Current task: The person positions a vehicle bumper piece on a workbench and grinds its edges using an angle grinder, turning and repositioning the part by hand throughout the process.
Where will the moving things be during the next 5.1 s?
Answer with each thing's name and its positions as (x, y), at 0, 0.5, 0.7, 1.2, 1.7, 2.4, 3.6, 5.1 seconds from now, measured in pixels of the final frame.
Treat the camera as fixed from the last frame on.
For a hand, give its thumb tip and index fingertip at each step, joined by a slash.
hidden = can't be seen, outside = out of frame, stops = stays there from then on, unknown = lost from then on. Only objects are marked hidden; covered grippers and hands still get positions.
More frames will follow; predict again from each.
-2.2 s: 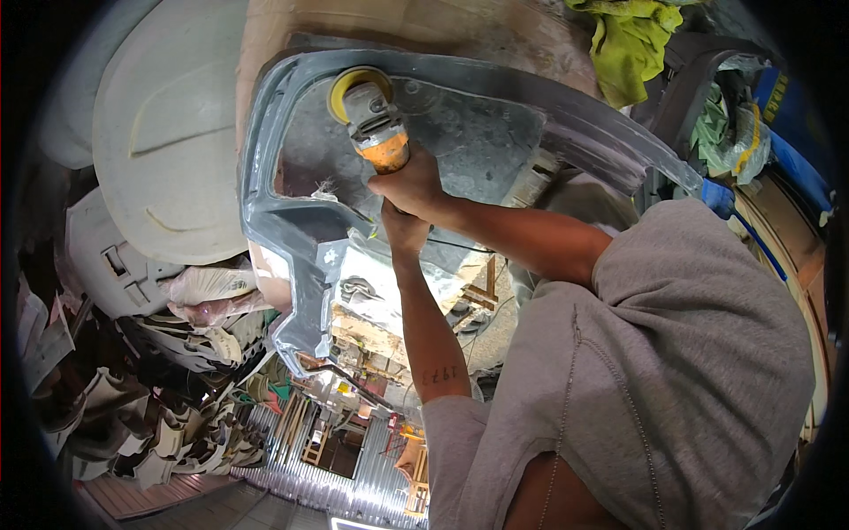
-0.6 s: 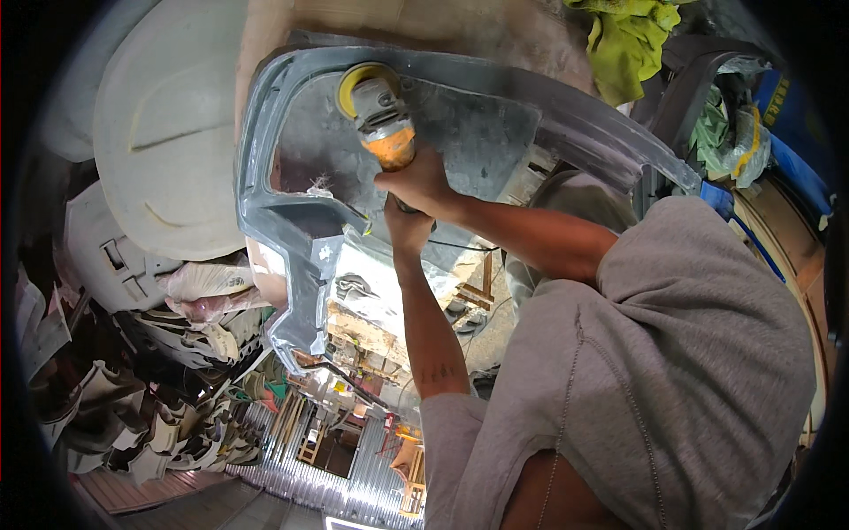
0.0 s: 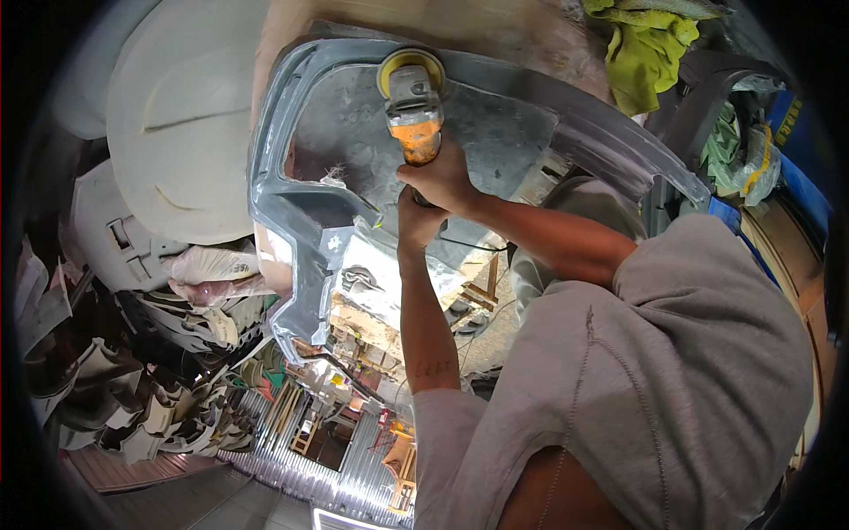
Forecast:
orange angle grinder with yellow disc: (415, 125) (400, 115) (422, 114) (397, 112) (407, 112) (400, 113) (452, 98) (398, 126)
left hand: (456, 202)/(433, 178) (453, 196)/(432, 173) (455, 196)/(433, 172) (450, 192)/(426, 168) (458, 191)/(436, 168) (458, 187)/(433, 164) (541, 169)/(521, 147) (451, 179)/(421, 163)
right hand: (400, 165)/(411, 133) (395, 159)/(402, 134) (398, 158)/(407, 135) (387, 157)/(397, 130) (396, 156)/(405, 130) (391, 156)/(402, 121) (460, 147)/(462, 127) (394, 167)/(399, 133)

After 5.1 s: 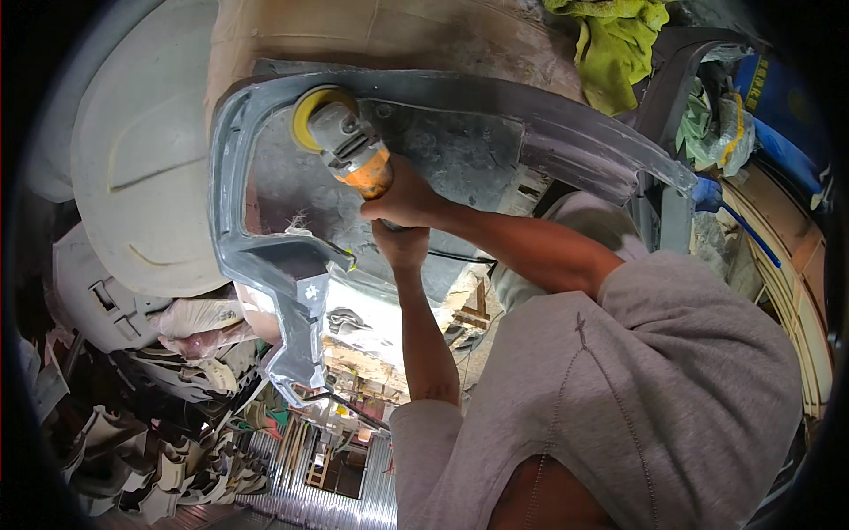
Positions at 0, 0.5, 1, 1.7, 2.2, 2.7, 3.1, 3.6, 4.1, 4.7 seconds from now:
orange angle grinder with yellow disc: (361, 163) (355, 168) (367, 161) (361, 171) (332, 191) (324, 186) (322, 190) (343, 171) (353, 171) (356, 167)
left hand: (424, 210)/(391, 197) (411, 213)/(385, 202) (420, 211)/(393, 197) (415, 223)/(391, 210) (396, 224)/(373, 216) (392, 217)/(370, 209) (391, 221)/(368, 213) (399, 212)/(381, 201) (407, 217)/(386, 206) (407, 211)/(383, 199)
right hand: (362, 211)/(362, 171) (355, 219)/(351, 180) (363, 208)/(364, 172) (363, 221)/(364, 185) (337, 231)/(333, 188) (329, 227)/(326, 184) (331, 229)/(327, 185) (341, 214)/(343, 170) (351, 211)/(353, 174) (351, 209)/(354, 170)

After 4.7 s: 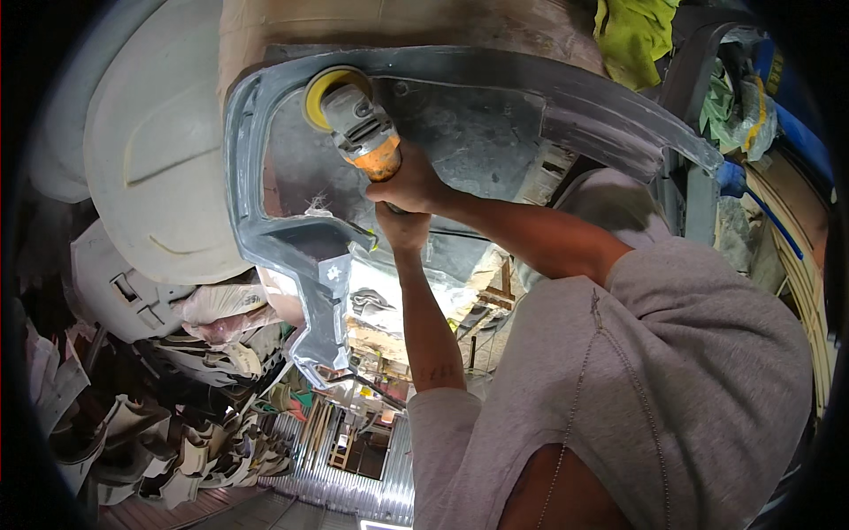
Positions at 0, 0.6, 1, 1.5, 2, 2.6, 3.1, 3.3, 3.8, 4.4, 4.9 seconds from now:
orange angle grinder with yellow disc: (373, 148) (366, 138) (344, 168) (343, 185) (370, 179) (405, 123) (366, 121) (359, 131) (351, 155) (331, 171) (321, 162)
left hand: (427, 191)/(402, 180) (424, 187)/(397, 169) (424, 205)/(398, 190) (417, 200)/(394, 190) (440, 201)/(411, 189) (480, 174)/(444, 153) (459, 134)/(425, 122) (449, 136)/(415, 126) (432, 139)/(406, 136) (396, 144)/(378, 142) (391, 140)/(372, 137)
right hand: (368, 191)/(371, 151) (363, 183)/(363, 144) (358, 209)/(352, 166) (358, 215)/(350, 171) (379, 211)/(371, 164) (402, 173)/(393, 125) (379, 164)/(361, 123) (375, 167)/(356, 130) (374, 180)/(347, 150) (357, 186)/(328, 158) (350, 189)/(321, 159)

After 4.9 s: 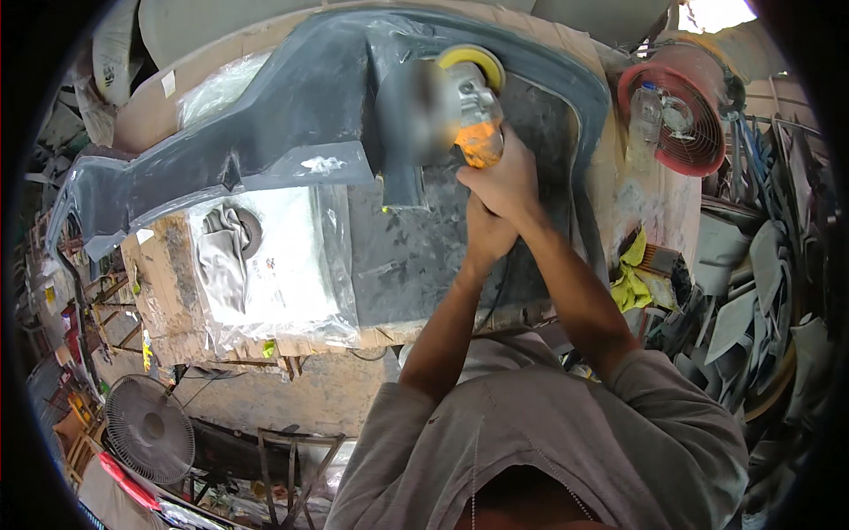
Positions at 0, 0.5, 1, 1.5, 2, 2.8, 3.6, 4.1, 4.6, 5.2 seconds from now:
orange angle grinder with yellow disc: (478, 131) (484, 143) (532, 165) (459, 136) (521, 162) (539, 179) (477, 189) (476, 168) stops
left hand: (528, 201)/(510, 179) (533, 215)/(519, 195) (551, 235)/(532, 205) (505, 199)/(485, 181) (541, 232)/(522, 201) (564, 250)/(558, 230) (529, 273)/(521, 252) (534, 255)/(521, 233) (530, 258)/(523, 242) (530, 231)/(522, 225)
right hand: (464, 169)/(484, 132) (476, 177)/(498, 145) (512, 190)/(535, 164) (456, 176)/(466, 138) (510, 196)/(523, 166) (527, 206)/(549, 181) (468, 224)/(466, 214) (476, 208)/(467, 197) (480, 208)/(470, 207) (476, 197)/(467, 204)

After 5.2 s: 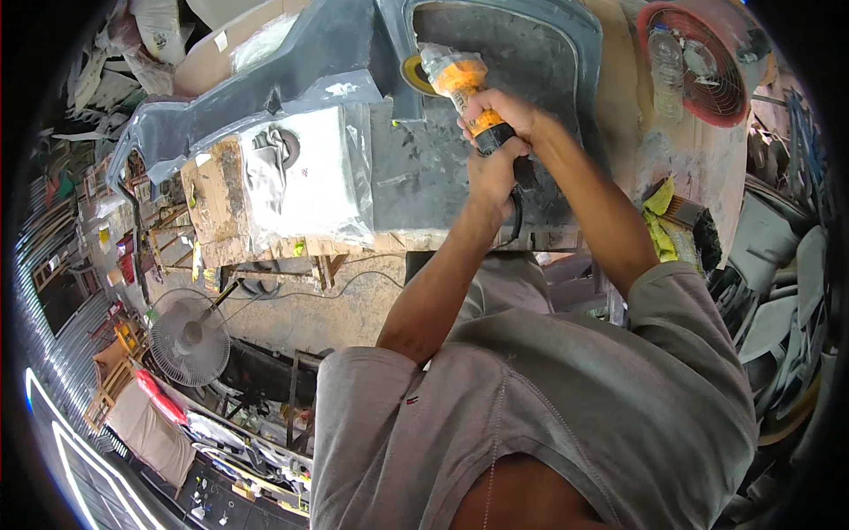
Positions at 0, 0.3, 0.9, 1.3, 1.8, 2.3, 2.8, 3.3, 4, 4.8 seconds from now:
orange angle grinder with yellow disc: (464, 85) (477, 140) (478, 149) (473, 131) (469, 142) (468, 105) (453, 101) (462, 68) (458, 68) (468, 82)
left hand: (523, 144)/(519, 141) (541, 198)/(533, 189) (530, 217)/(527, 209) (524, 200)/(522, 192) (519, 201)/(515, 195) (512, 174)/(509, 170) (497, 169)/(492, 163) (494, 145)/(491, 137) (475, 141)/(475, 135) (498, 157)/(483, 149)
right hand: (468, 110)/(464, 118) (486, 171)/(481, 173) (479, 184)/(474, 179) (474, 167)/(470, 166) (468, 167)/(462, 171) (466, 136)/(458, 142) (448, 133)/(442, 135) (453, 103)/(445, 100) (446, 95)/(438, 87) (462, 109)/(455, 108)

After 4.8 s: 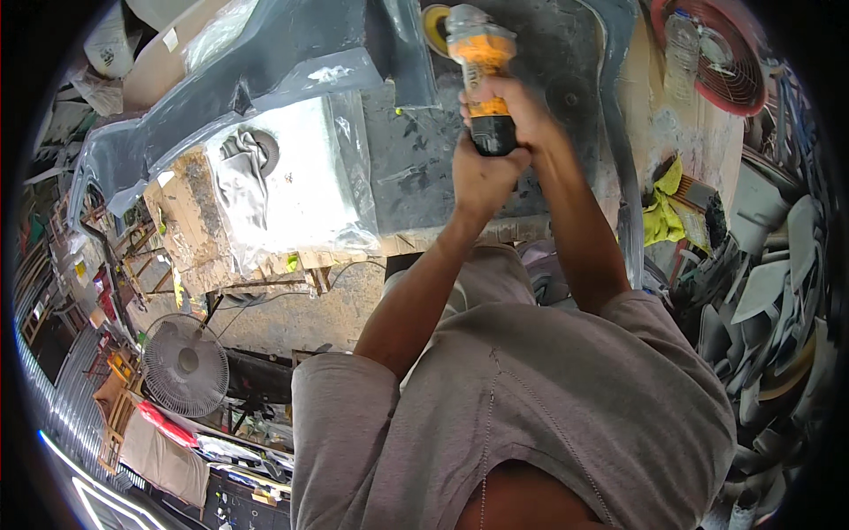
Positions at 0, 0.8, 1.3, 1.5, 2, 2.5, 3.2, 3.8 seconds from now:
orange angle grinder with yellow disc: (483, 64) (478, 69) (475, 50) (474, 67) (481, 59) (439, 44) (452, 42) (459, 46)
left hand: (522, 151)/(501, 139) (511, 149)/(498, 148) (506, 138)/(490, 137) (504, 150)/(488, 149) (492, 150)/(467, 139) (471, 137)/(447, 122) (469, 135)/(443, 121) (476, 137)/(443, 126)
right hand: (478, 96)/(466, 92) (472, 95)/(456, 86) (470, 84)/(454, 75) (472, 96)/(455, 88) (468, 90)/(454, 71) (427, 75)/(416, 57) (441, 70)/(424, 62) (450, 71)/(432, 61)

